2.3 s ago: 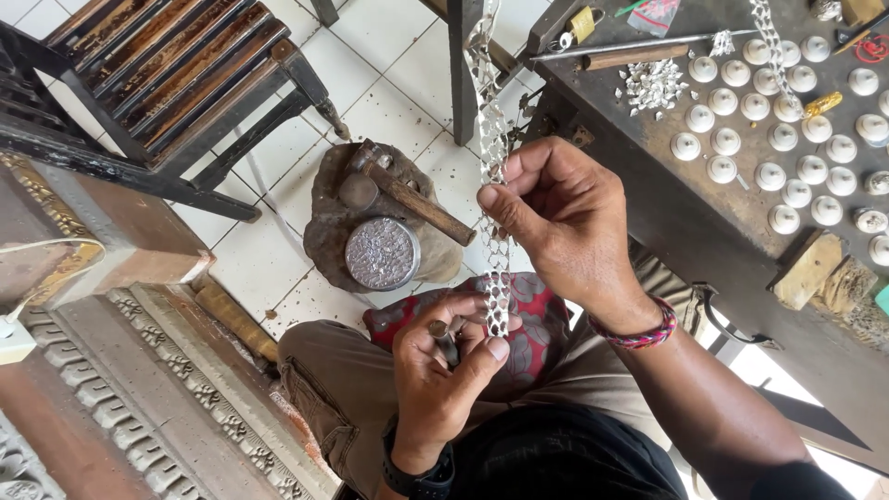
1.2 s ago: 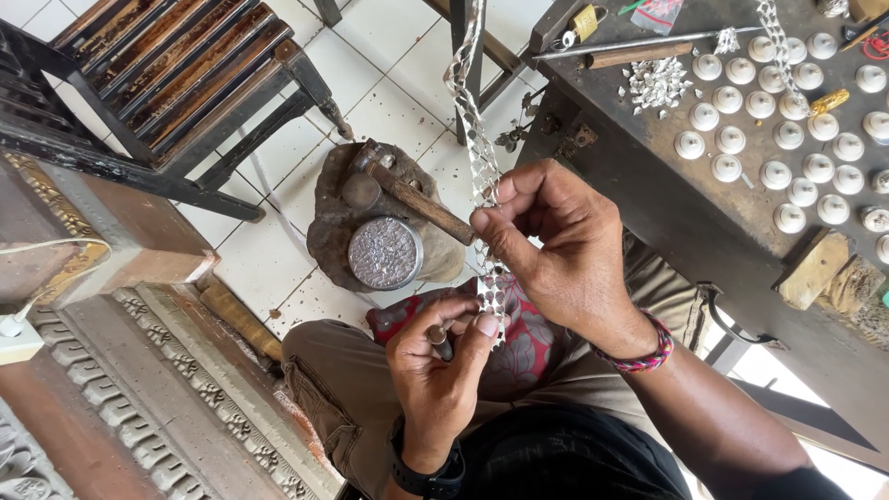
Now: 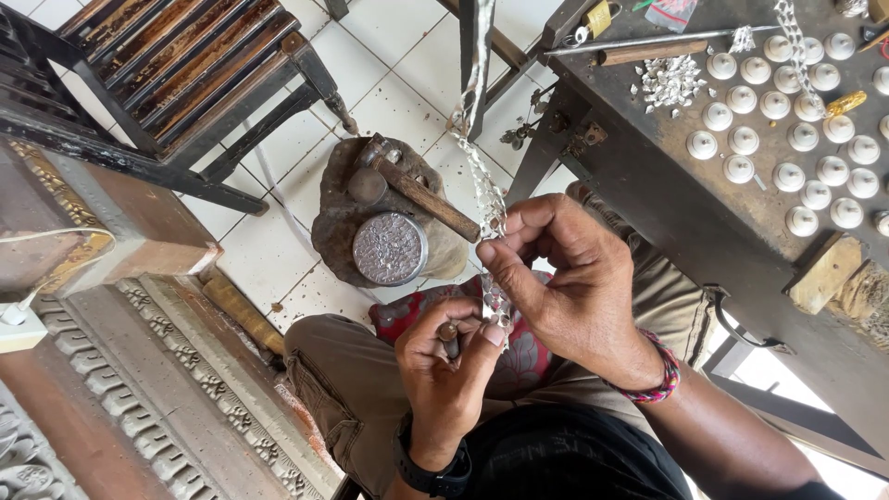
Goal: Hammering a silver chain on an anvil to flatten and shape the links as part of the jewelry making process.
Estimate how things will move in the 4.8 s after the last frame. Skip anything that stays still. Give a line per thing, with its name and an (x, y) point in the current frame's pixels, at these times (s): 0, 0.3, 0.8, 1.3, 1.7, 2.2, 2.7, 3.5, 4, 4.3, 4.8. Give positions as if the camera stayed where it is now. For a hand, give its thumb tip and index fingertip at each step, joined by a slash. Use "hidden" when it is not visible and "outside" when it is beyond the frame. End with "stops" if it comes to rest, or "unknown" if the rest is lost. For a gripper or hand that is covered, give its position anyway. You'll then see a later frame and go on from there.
long perforated silver strip: (482, 178) (484, 180) (477, 188) (494, 176) (499, 175) (485, 191) (489, 200) (504, 207) (507, 208) (512, 209) (518, 207)
small steel punch: (449, 339) (452, 336) (447, 338) (451, 342) (457, 336) (456, 340) (453, 333) (467, 342) (470, 345) (474, 349) (459, 332)
right hand: (485, 246)/(504, 240) (487, 253)/(505, 246) (483, 268)/(500, 257) (504, 310)/(504, 264) (510, 305)/(510, 262) (512, 311)/(509, 265) (514, 309)/(510, 273) (517, 321)/(511, 284) (522, 318)/(516, 292) (524, 318)/(520, 292) (520, 311)/(519, 297)

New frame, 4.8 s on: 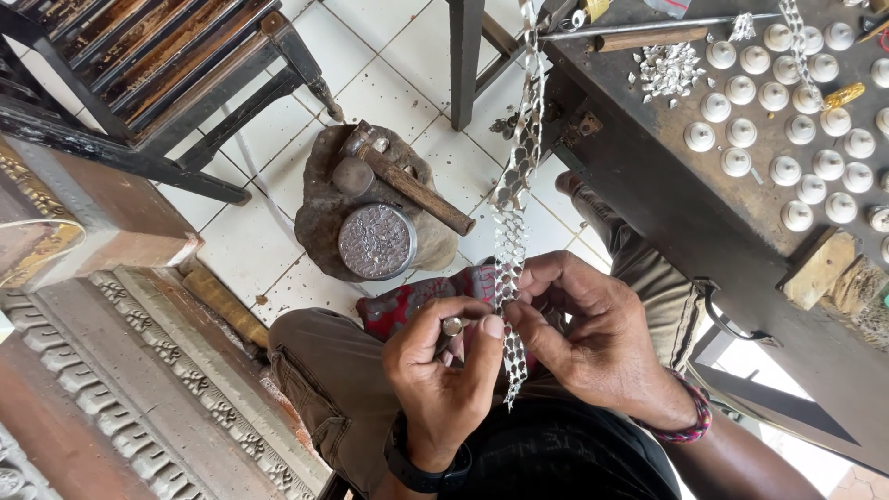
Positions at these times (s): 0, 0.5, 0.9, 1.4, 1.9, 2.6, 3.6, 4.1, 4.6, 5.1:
long perforated silver strip: (511, 201) (489, 213) (489, 213) (487, 219) (480, 220) (478, 227) (485, 222) (483, 227) (484, 235) (495, 231)
small steel punch: (449, 333) (459, 341) (463, 342) (464, 338) (467, 339) (458, 338) (452, 324) (450, 326) (450, 321) (461, 330)
left hand: (492, 320)/(490, 318) (484, 314)/(482, 324) (492, 319)/(490, 325) (489, 310)/(487, 317) (492, 320)/(490, 321) (481, 313)/(478, 323) (487, 305)/(483, 300) (485, 313)/(485, 313) (483, 316)/(485, 313) (498, 318)/(497, 319)
right hand: (512, 310)/(511, 296) (508, 319)/(500, 302) (507, 305)/(504, 301) (508, 316)/(502, 307) (508, 309)/(502, 313) (506, 328)/(491, 315) (500, 313)/(494, 307) (506, 317)/(502, 325) (511, 325)/(498, 320) (522, 310)/(518, 309)

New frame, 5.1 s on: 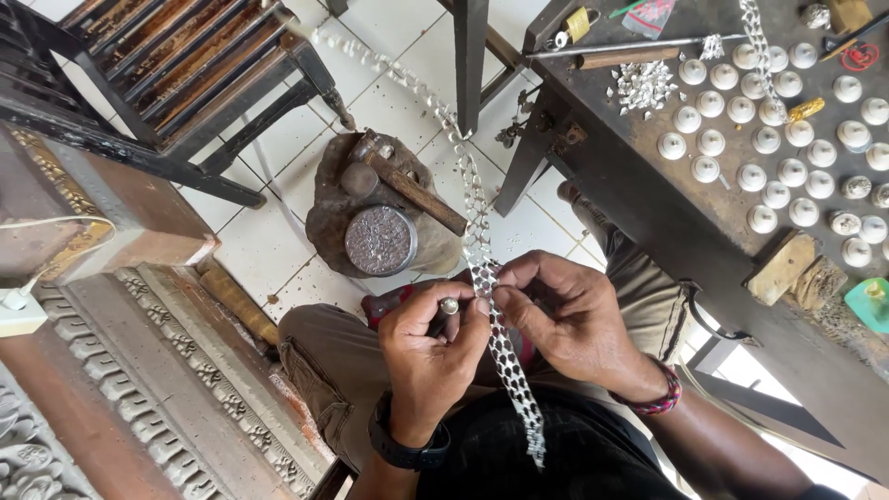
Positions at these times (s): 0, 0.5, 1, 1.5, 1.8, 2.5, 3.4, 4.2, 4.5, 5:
long perforated silver strip: (476, 226) (470, 236) (473, 239) (488, 236) (489, 236) (477, 236) (475, 240) (469, 237) (464, 241) (459, 241)
left hand: (479, 303)/(478, 303) (474, 303)/(471, 305) (476, 301)/(475, 301) (484, 304)/(479, 303) (484, 308)/(480, 305) (477, 297)/(470, 284) (474, 297)/(470, 297) (474, 297)/(468, 288) (463, 294)/(462, 296) (469, 300)/(465, 297)
right hand: (498, 295)/(496, 295) (490, 304)/(489, 305) (491, 302)/(494, 304) (489, 293)/(493, 291) (490, 294)/(488, 289) (480, 303)/(483, 292) (495, 302)/(492, 285) (489, 288)/(490, 290) (484, 307)/(483, 291) (486, 294)/(490, 289)

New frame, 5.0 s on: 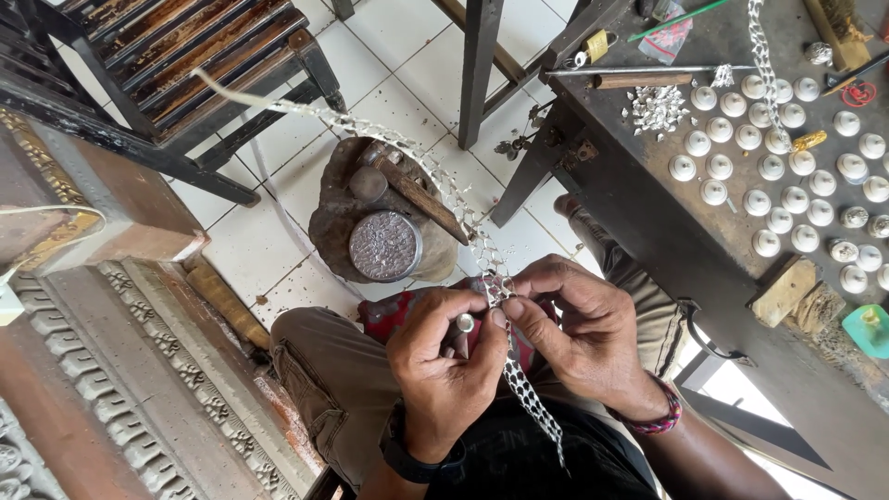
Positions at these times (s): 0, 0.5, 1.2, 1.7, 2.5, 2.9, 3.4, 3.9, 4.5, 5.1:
long perforated silver strip: (483, 250) (480, 252) (477, 252) (481, 255) (472, 259) (477, 262) (480, 264) (476, 267) (488, 282) (484, 277)
small steel punch: (463, 331) (453, 325) (448, 320) (452, 320) (441, 303) (445, 310) (443, 307) (443, 307) (446, 309) (446, 316)
left hand: (491, 309)/(487, 307) (490, 313)/(486, 304) (487, 306)/(486, 300) (492, 305)/(489, 297) (475, 291)/(477, 299) (480, 299)/(480, 304) stops
right hand: (507, 304)/(512, 300) (504, 307)/(509, 303) (502, 318)/(505, 307) (509, 297)/(506, 301) (500, 294)/(495, 294) (501, 293)/(500, 292) (498, 292)/(500, 299) (497, 290)/(495, 287) (501, 281)/(501, 288) (498, 290)/(497, 298)

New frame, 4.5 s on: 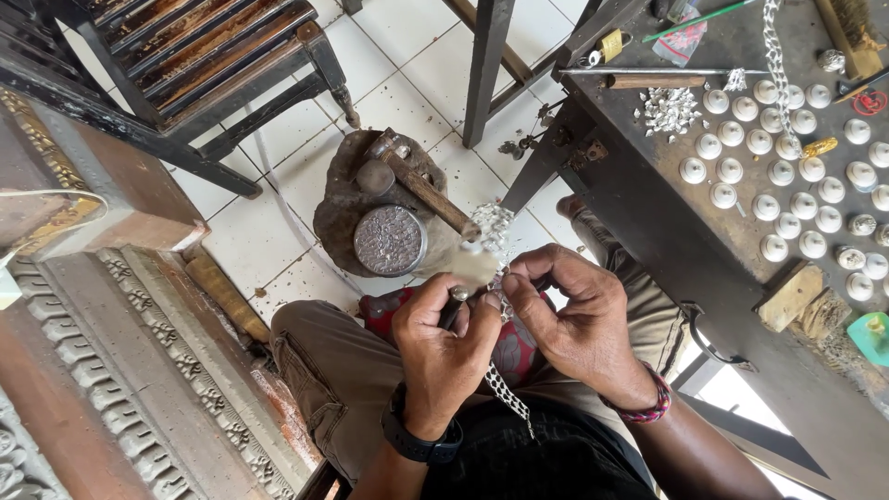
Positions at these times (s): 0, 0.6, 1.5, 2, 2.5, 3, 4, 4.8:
long perforated silver strip: (497, 278) (493, 273) (489, 256) (485, 261) (470, 273) (476, 293) (473, 306) (479, 311)
small steel punch: (454, 303) (455, 310) (448, 303) (443, 307) (426, 304) stops
left hand: (488, 299)/(489, 297) (488, 296)/(490, 300) (490, 287)/(488, 286) (487, 288)/(488, 287) (470, 292)/(467, 291) (466, 296)/(463, 307) (461, 289)/(463, 296) (465, 299)/(466, 298)
right hand: (511, 277)/(511, 284) (508, 286)/(506, 293) (511, 274)/(503, 278) (503, 276)/(497, 278) (484, 287)/(484, 291) (490, 290)/(485, 285) (479, 291)/(481, 297) (481, 279)/(483, 285)

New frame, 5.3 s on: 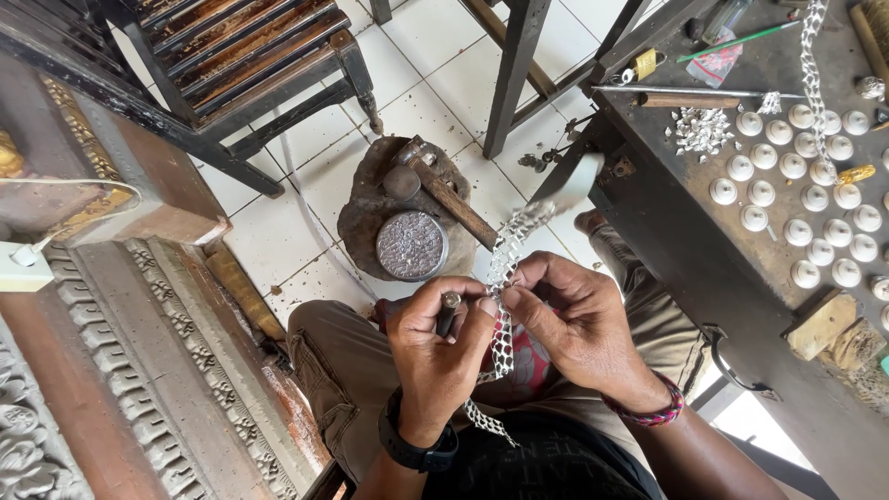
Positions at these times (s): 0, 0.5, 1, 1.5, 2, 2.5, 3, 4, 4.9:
long perforated silver strip: (501, 326) (498, 334) (497, 342) (504, 343) (494, 347) (572, 304) (619, 325) (460, 286) (458, 280)
small steel punch: (447, 310) (447, 303) (448, 299) (452, 309) (452, 299) (510, 320) (514, 312) (366, 252) (368, 216)
left hand: (488, 298)/(489, 301) (486, 289)/(487, 295) (487, 282)/(487, 289) (491, 288)/(493, 295) (490, 281)/(491, 289) (552, 313)/(544, 321) (554, 307)/(549, 300) (380, 251)/(378, 243) (360, 214)/(370, 207)
right hand: (506, 292)/(507, 297) (503, 296)/(505, 302) (503, 301)/(505, 306) (507, 287)/(508, 291) (501, 296)/(504, 302) (617, 229)/(614, 236) (623, 208)/(616, 224) (440, 266)/(440, 264) (437, 243)/(434, 236)

